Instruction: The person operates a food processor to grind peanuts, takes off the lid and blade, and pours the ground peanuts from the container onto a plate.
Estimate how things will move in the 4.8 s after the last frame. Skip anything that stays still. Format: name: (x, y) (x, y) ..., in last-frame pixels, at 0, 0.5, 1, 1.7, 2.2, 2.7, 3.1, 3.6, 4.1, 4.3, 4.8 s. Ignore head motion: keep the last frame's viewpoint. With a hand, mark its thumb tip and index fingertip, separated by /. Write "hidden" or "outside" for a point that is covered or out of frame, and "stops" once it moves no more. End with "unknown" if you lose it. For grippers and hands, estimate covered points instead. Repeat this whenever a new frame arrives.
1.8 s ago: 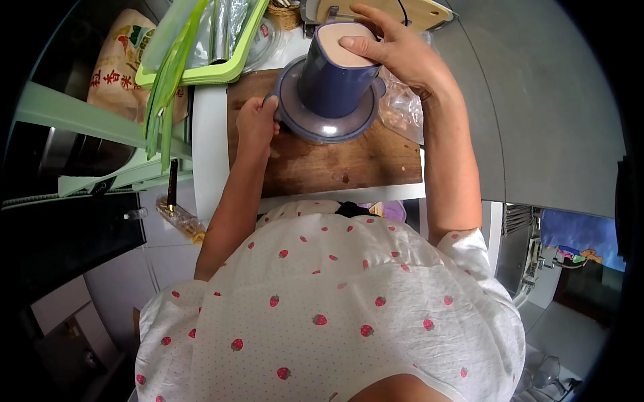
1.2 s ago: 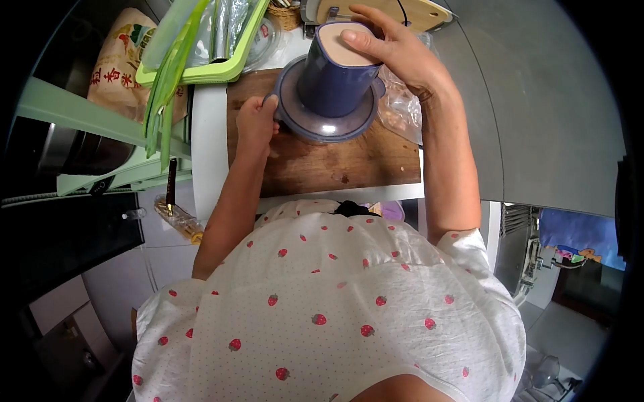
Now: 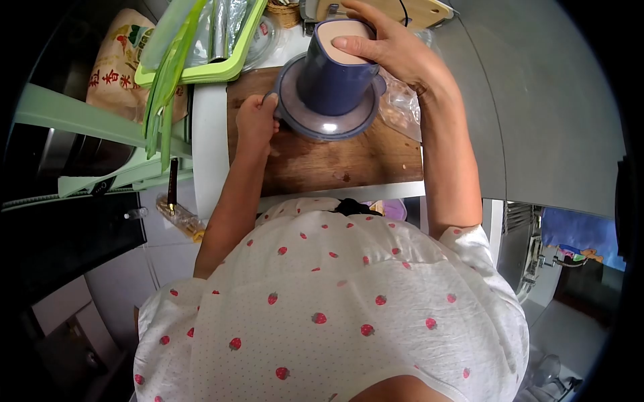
right hand: (337, 39)/(351, 3) (336, 37)/(350, 3) (350, 33)/(359, 2) (349, 33)/outside (343, 37)/(357, 4) (338, 38)/(356, 3) (343, 36)/outside (344, 38)/(357, 3) (345, 35)/(362, 2) (341, 38)/(356, 3) (347, 34)/(366, 4)

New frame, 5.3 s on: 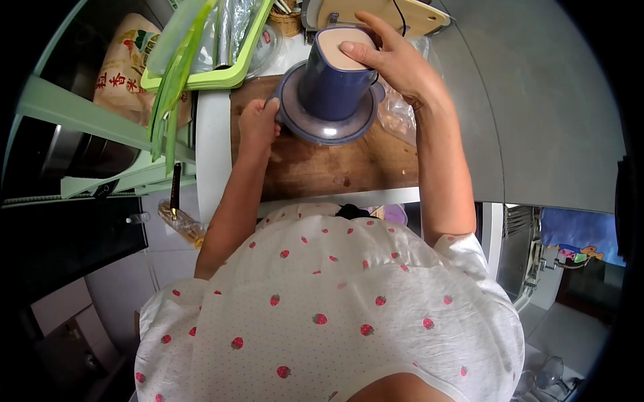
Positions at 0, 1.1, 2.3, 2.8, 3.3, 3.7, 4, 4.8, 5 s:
right hand: (341, 48)/(357, 19) (342, 48)/(353, 19) (348, 44)/(363, 18) (350, 43)/(371, 10) (342, 46)/(357, 18) (341, 46)/(362, 16) (339, 50)/(357, 18) stops

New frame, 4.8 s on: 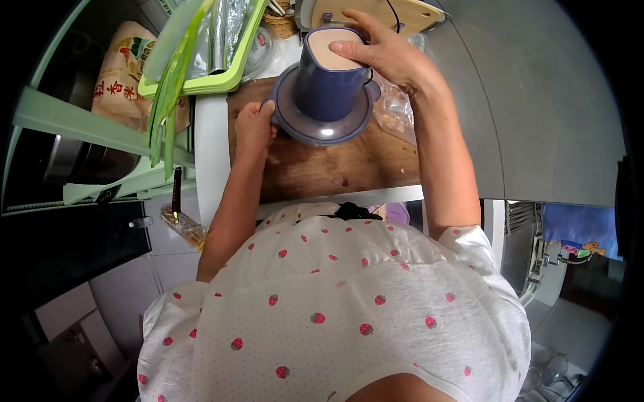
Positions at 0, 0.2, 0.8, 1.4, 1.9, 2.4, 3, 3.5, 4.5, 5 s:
purple food processor motor unit: (330, 72) (330, 72) (330, 72) (330, 72) (330, 72) (330, 72) (330, 72) (330, 72) (347, 71) (345, 70)
left hand: (272, 101)/(271, 111) (272, 101)/(271, 112) (272, 101)/(271, 111) (272, 102)/(271, 112) (272, 101)/(271, 111) (273, 101)/(271, 112) (271, 102)/(271, 112) (272, 102)/(272, 110) (352, 87)/(314, 40) (362, 86)/(323, 34)
right hand: (332, 46)/(345, 17) (331, 48)/(346, 15) (330, 53)/(347, 20) (335, 44)/(352, 14) (336, 44)/(352, 15) (331, 49)/(343, 19) (327, 48)/(342, 16) (354, 49)/(366, 21) (350, 95)/(359, 31) (344, 95)/(352, 33)

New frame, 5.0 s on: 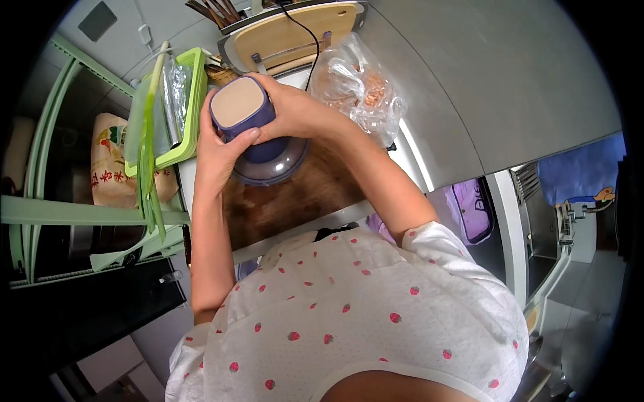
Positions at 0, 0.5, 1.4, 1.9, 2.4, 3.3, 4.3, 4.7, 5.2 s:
purple food processor motor unit: (248, 118) (231, 71) (247, 70) (248, 85) stops
translucent purple processor lid: (269, 154) (269, 154) (269, 154) (269, 154) (268, 141) (269, 142) (271, 142) (273, 142) (255, 134)
left hand: (258, 129)/(222, 94) (246, 74)/(210, 33) (255, 77)/(231, 42) (253, 91)/(232, 66) (251, 96)/(228, 76) (255, 87)/(227, 70) (251, 82)/(229, 70) (252, 80)/(222, 70) (211, 86)/(206, 79)
right hand: (257, 139)/(247, 80) (228, 83)/(222, 27) (248, 81)/(246, 44) (259, 91)/(257, 64) (301, 114)/(303, 107) (305, 113)/(308, 108) (307, 114)/(309, 104) (306, 115)/(310, 106) (303, 101)/(304, 107)

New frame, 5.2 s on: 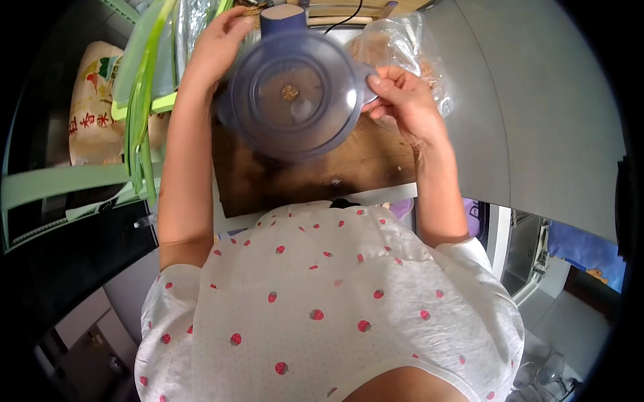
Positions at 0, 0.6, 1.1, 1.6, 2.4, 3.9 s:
translucent purple processor lid: (294, 94) (395, 74) (375, 65) stops
processor blade with white shaft: hidden (302, 109) (302, 109) (295, 113) (307, 100) (313, 118)
left hand: (250, 21)/(242, 11) (221, 116)/(227, 110) (242, 118)/(246, 111) (242, 119)/(245, 111) (240, 119)/(245, 110) (231, 114)/(240, 104)
right hand: (374, 78)/(370, 83) (425, 108)/(433, 103) (363, 107)/(363, 89) (300, 106)/(301, 94) (322, 98)/(324, 87) (350, 134)/(344, 127)

